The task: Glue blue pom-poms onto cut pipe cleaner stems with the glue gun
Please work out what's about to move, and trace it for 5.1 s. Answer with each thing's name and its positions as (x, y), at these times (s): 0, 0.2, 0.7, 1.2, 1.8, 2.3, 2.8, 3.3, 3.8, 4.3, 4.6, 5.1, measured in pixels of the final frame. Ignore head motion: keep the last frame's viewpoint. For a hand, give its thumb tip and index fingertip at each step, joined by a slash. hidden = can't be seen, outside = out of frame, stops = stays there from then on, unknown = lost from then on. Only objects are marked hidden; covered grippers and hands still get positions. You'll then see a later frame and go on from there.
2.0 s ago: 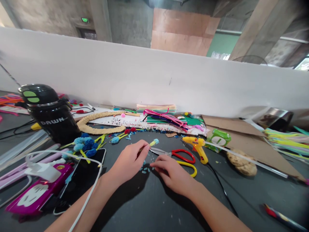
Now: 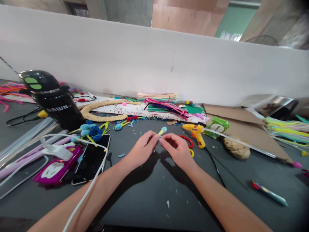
yellow-green pipe cleaner stem with light blue pom-pom: (162, 131) (163, 132) (163, 133) (164, 135) (164, 135) (164, 135) (165, 135) (166, 137) (159, 131) (157, 130) (158, 130) (162, 132)
left hand: (159, 135)/(157, 143) (159, 136)/(157, 143) (159, 138)/(157, 143) (160, 140)/(158, 144) (160, 140)/(159, 144) (161, 140)/(159, 144) (161, 140)/(159, 144) (161, 142)/(160, 146) (157, 136)/(155, 141) (155, 134)/(153, 140) (156, 134)/(153, 140) (158, 136)/(156, 143)
right hand: (162, 140)/(162, 142) (163, 140)/(163, 142) (170, 137)/(168, 139) (169, 137)/(169, 138) (169, 137)/(169, 138) (169, 137)/(169, 138) (172, 138)/(170, 131) (170, 140)/(168, 134) (170, 139)/(169, 139) (155, 153)/(155, 153) (159, 148)/(158, 149) (161, 144)/(164, 141)

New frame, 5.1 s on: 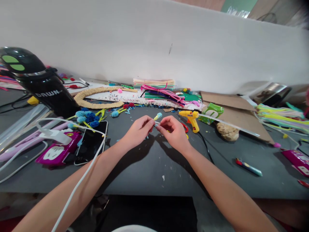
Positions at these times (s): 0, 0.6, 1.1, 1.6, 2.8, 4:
yellow hot glue gun: (191, 117) (191, 117) (191, 117) (191, 117) (178, 121) (177, 121)
right hand: (158, 128)/(160, 125) (156, 128)/(159, 126) (158, 131)/(160, 134) (193, 128)/(206, 134) (171, 127)/(168, 126) (171, 127)/(169, 127)

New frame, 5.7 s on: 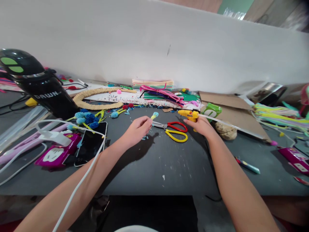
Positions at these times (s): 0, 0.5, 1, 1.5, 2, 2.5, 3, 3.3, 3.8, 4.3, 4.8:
yellow-green pipe cleaner stem with light blue pom-pom: (154, 116) (153, 114) (157, 115) (158, 117) (160, 118) (159, 119) (160, 121) stops
left hand: (154, 120)/(149, 127) (153, 119)/(148, 127) (157, 121)/(153, 129) (158, 122)/(155, 130) (158, 124)/(155, 131) (158, 124)/(154, 132) (159, 125)/(154, 133) (159, 126)/(155, 133) stops
right hand: (185, 121)/(187, 120) (193, 131)/(204, 134) (159, 129)/(158, 129) (159, 128)/(158, 130) (159, 128)/(160, 129) (162, 126)/(163, 127) (164, 122)/(165, 125) (164, 122)/(165, 125) (164, 122)/(165, 125) (164, 124)/(165, 120) (164, 125)/(164, 122)

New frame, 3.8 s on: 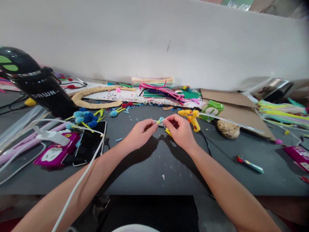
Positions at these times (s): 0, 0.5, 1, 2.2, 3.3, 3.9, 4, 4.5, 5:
yellow-green pipe cleaner stem with light blue pom-pom: (160, 121) (160, 120) (161, 121) (159, 121) (159, 127) (159, 129) (159, 129) (159, 129) (160, 126)
right hand: (163, 121)/(165, 124) (164, 123)/(164, 118) (163, 124)/(163, 121) (166, 126)/(164, 117) (166, 126)/(163, 127) (165, 127)/(162, 129) (166, 127)/(163, 129) (166, 127)/(164, 129) (167, 124)/(164, 121)

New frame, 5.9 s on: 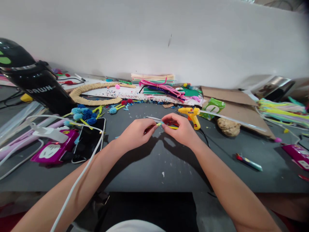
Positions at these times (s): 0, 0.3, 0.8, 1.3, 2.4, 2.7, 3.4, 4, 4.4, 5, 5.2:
yellow-green pipe cleaner stem with light blue pom-pom: (160, 124) (160, 124) (154, 117) (158, 121) (159, 124) (159, 124) (151, 116) stops
yellow hot glue gun: (192, 114) (192, 114) (192, 114) (192, 114) (192, 114) (192, 114) (192, 114) (192, 113) (191, 107) (176, 118) (177, 118)
left hand: (157, 127)/(155, 132) (157, 127)/(155, 131) (152, 121)/(149, 125) (155, 123)/(153, 129) (157, 125)/(154, 133) (158, 126)/(154, 133) (151, 119)/(147, 125) (149, 120)/(147, 123) stops
right hand: (163, 126)/(162, 123) (166, 124)/(164, 121) (169, 130)/(173, 134) (162, 125)/(162, 118) (163, 126)/(162, 120) (162, 126)/(161, 121) (169, 126)/(173, 129) (189, 123)/(196, 122) (183, 114)/(183, 116) (171, 125)/(169, 125) (171, 125)/(169, 126)

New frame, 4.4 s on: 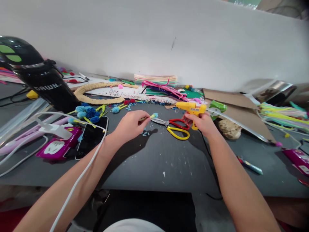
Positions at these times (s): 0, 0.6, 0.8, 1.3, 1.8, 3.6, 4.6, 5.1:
yellow hot glue gun: (193, 108) (178, 119) (179, 119) (178, 119) (178, 119) (194, 115) stops
right hand: (185, 115)/(184, 117) (173, 126)/(171, 126) (173, 126)/(171, 126) (173, 126)/(172, 128) (173, 126)/(170, 126) (196, 128)/(207, 129) (151, 130)/(150, 131) (160, 122)/(160, 123)

